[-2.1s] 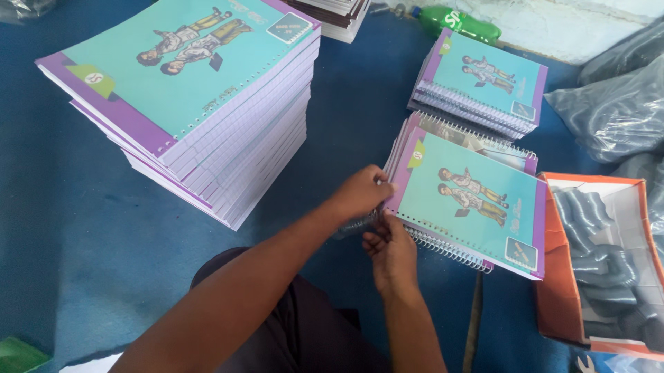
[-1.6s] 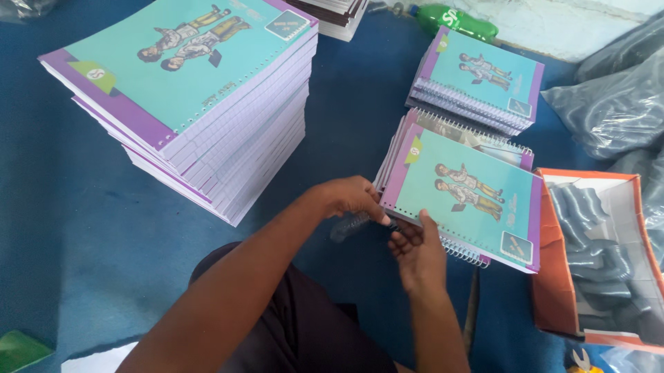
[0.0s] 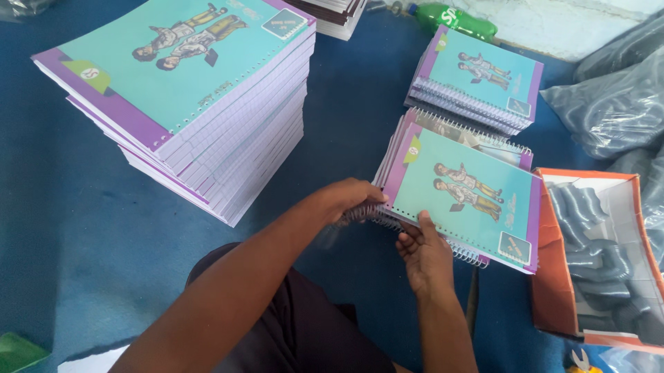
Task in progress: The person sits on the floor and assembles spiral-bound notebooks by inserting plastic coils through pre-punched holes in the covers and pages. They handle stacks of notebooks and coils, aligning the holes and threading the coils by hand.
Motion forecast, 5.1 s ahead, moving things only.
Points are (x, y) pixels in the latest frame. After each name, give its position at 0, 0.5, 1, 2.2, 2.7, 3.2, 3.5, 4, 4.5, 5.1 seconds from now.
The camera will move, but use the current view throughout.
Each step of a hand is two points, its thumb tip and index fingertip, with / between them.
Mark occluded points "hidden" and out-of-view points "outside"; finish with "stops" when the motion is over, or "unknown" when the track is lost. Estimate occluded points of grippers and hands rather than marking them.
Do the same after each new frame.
clear plastic spiral coil: (352, 216) (349, 215) (348, 217) (355, 202) (355, 202) (355, 202) (355, 202) (355, 202) (355, 207) (356, 213)
left hand: (383, 197)/(379, 207) (386, 206)/(382, 207) (388, 199)/(380, 210) (401, 233)/(402, 235) (431, 229)/(414, 208) (428, 211)/(410, 195) (431, 206)/(408, 201) (423, 230)/(405, 222) (382, 215)/(373, 164) (377, 213)/(379, 192)
right hand: (424, 212)/(413, 217) (423, 212)/(413, 217) (423, 212)/(413, 218) (437, 205)/(432, 219) (430, 126)/(437, 118) (412, 130)/(426, 140) (408, 130)/(423, 139) (420, 124)/(433, 117) (421, 214)/(410, 231) (406, 207)/(398, 214)

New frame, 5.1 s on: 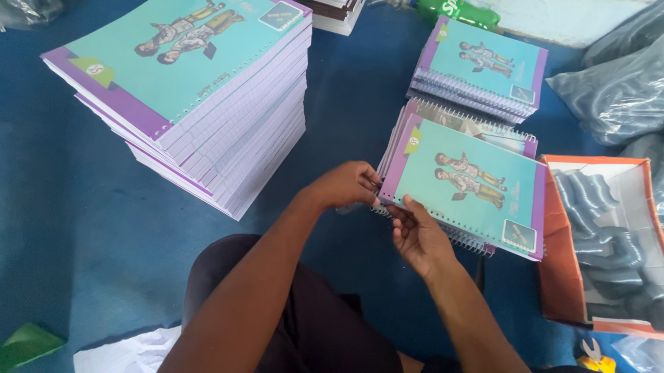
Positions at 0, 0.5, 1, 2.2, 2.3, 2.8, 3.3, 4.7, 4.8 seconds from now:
left hand: (377, 204)/(380, 184) (381, 204)/(383, 194) (387, 207)/(378, 205) (391, 193)/(382, 203) (391, 193)/(385, 201) (387, 186)/(385, 197) stops
right hand: (406, 198)/(399, 205) (406, 198)/(400, 203) (407, 199)/(401, 205) (407, 199)/(403, 204) (407, 198)/(403, 204) (397, 200)/(381, 210) (391, 196)/(377, 201) stops

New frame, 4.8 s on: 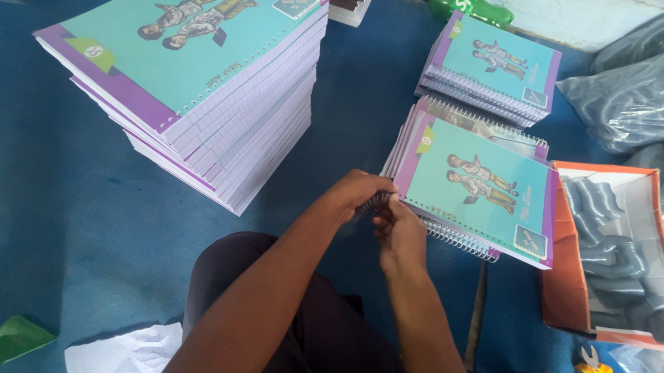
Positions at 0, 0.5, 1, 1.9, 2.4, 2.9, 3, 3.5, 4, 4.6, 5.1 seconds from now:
clear plastic spiral coil: (369, 204) (369, 203) (369, 204) (369, 207) (365, 209) (355, 209) (355, 209) (360, 208) (365, 206) (374, 198) (381, 198)
left hand: (392, 186)/(392, 193) (393, 186)/(391, 190) (393, 185)/(391, 192) (393, 186)/(391, 193) (397, 190)/(391, 200) (390, 206)/(385, 192) (389, 204)/(384, 195) (390, 203)/(385, 191) (390, 199)/(386, 188) (391, 181)/(385, 200) (396, 177)/(377, 194)
right hand: (395, 197)/(384, 202) (394, 198)/(386, 202) (397, 195)/(389, 201) (396, 200)/(386, 205) (398, 198)/(386, 204) (429, 212)/(428, 213) (454, 207)/(460, 203) (454, 214)/(473, 192) (455, 218)/(476, 199) (453, 210)/(465, 203) (387, 213)/(387, 210)

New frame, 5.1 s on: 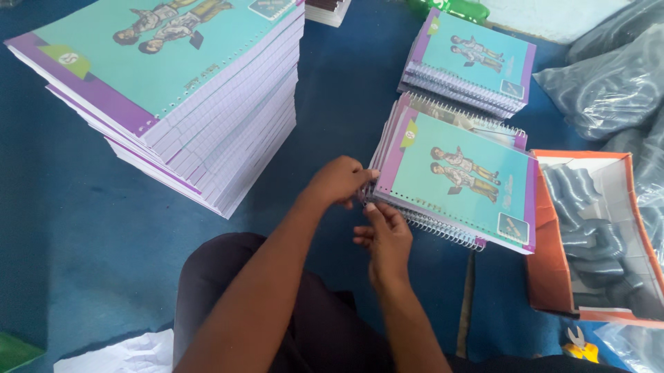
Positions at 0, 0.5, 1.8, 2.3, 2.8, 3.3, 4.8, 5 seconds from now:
clear plastic spiral coil: (365, 192) (364, 191) (362, 184) (361, 182) stops
left hand: (379, 171)/(362, 188) (377, 157)/(358, 172) (378, 181)/(377, 189) (379, 179)/(377, 189) (375, 180)/(374, 187) (381, 182)/(373, 192) (382, 177)/(372, 189) (380, 173)/(375, 187)
right hand: (372, 207)/(372, 204) (379, 203)/(375, 206) (377, 200)/(371, 203) (380, 198)/(373, 198) (382, 196)/(374, 200) (393, 192)/(380, 202) (396, 192)/(387, 196) (376, 197)/(378, 199)

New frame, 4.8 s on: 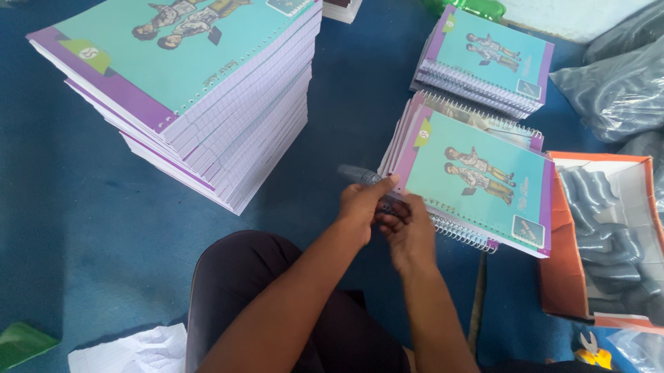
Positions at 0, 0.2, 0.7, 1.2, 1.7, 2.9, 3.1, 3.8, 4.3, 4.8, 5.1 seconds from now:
right hand: (408, 193)/(398, 197) (387, 197)/(389, 199) (389, 198)/(388, 200) (393, 194)/(389, 200) (405, 193)/(390, 197) (406, 198)/(398, 208) (406, 192)/(397, 205) stops

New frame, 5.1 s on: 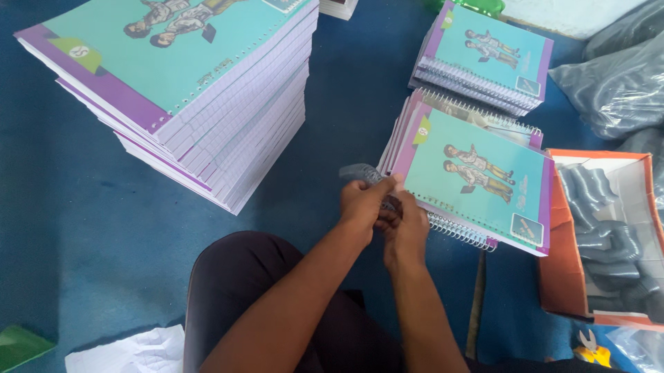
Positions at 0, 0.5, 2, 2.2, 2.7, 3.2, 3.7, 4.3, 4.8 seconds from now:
left hand: (396, 177)/(383, 188) (378, 179)/(376, 179) (393, 173)/(380, 181) (389, 180)/(386, 182) (396, 177)/(379, 184) (387, 181)/(375, 179) (387, 175)/(387, 183) stops
right hand: (403, 189)/(390, 191) (402, 192)/(395, 197) (416, 194)/(396, 195) (417, 187)/(395, 202) (403, 195)/(407, 188) (412, 187)/(396, 196) (401, 192)/(394, 199) (418, 199)/(403, 200) (413, 197)/(397, 210)

